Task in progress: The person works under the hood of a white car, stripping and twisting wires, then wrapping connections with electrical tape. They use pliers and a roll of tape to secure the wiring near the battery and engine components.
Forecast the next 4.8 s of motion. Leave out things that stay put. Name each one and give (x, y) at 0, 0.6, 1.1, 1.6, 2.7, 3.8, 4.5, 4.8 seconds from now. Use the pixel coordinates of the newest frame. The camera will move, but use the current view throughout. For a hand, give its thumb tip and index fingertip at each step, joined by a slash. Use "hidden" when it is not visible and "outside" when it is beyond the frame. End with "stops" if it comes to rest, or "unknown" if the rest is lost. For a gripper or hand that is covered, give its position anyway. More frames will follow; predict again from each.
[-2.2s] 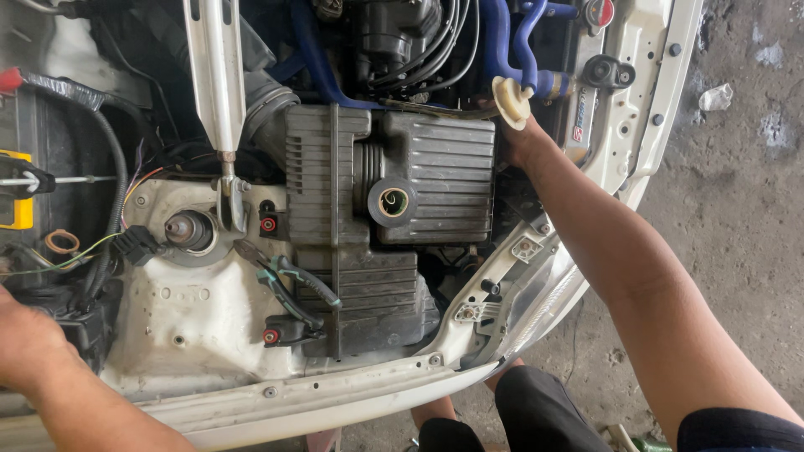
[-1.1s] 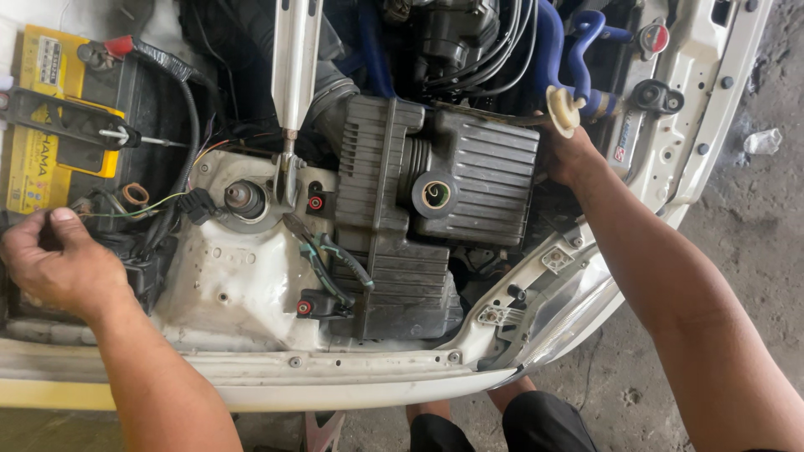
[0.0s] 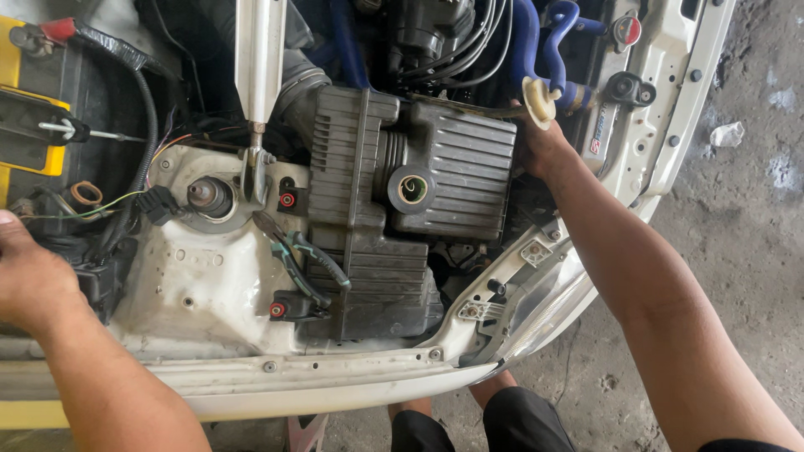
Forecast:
thin green-yellow wire: (85, 213) (85, 211) (84, 210) (113, 228) (127, 188) (104, 207) (92, 214) (94, 218)
right hand: (513, 100)/(507, 105) (644, 198)/(665, 174) (552, 196)/(575, 183) (548, 196)/(564, 185) (556, 204)/(569, 196) (562, 191)/(570, 192) (554, 220)/(561, 213) (553, 214)/(561, 209)

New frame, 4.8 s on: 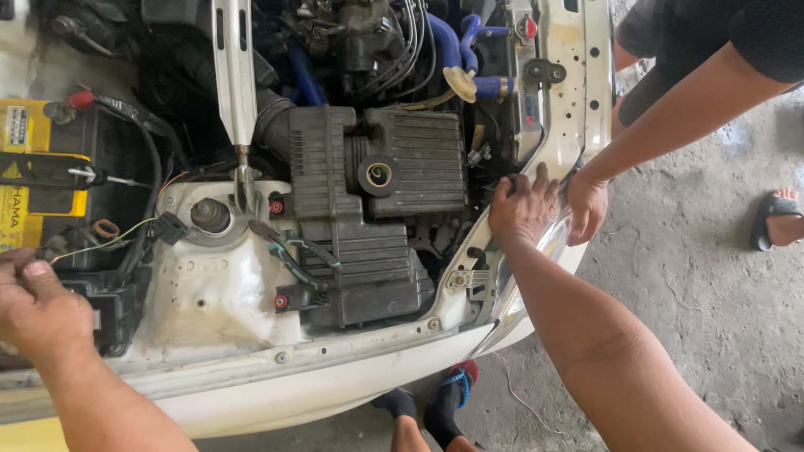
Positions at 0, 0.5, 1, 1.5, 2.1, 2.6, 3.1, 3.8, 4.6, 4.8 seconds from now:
left hand: (38, 271)/(31, 259) (38, 266)/(32, 252) (41, 266)/(36, 253) (37, 263)/(36, 253) (37, 264)/(39, 256) (37, 266)/(38, 257) (36, 267)/(36, 259) (30, 254)/(24, 257) (27, 252)/(18, 256) (35, 261)/(27, 261)

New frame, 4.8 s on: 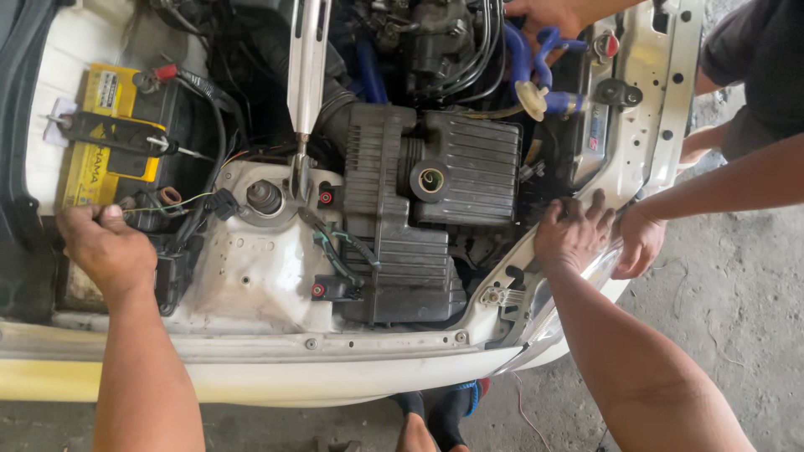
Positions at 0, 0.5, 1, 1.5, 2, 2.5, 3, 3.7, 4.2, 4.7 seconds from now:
thin green-yellow wire: (167, 207) (169, 205) (172, 210) (184, 216) (190, 205) (181, 216) (176, 212) (185, 203) (176, 205) (170, 205)
left hand: (109, 219)/(103, 218) (115, 212)/(109, 214) (118, 219)/(111, 219) (131, 224)/(122, 224) (137, 208)/(126, 210) (123, 215)/(112, 218) (117, 212)/(107, 216) (128, 204)/(120, 208) (115, 207)/(111, 215) (100, 207)/(92, 207)
right hand: (553, 204)/(557, 202) (556, 205)/(561, 201) (553, 198)/(558, 195) (553, 197)/(558, 195) (574, 203)/(601, 194) outside/(544, 422) (396, 390)/(399, 359) (329, 344)/(328, 319) (326, 333)/(326, 309) (324, 338)/(320, 308)

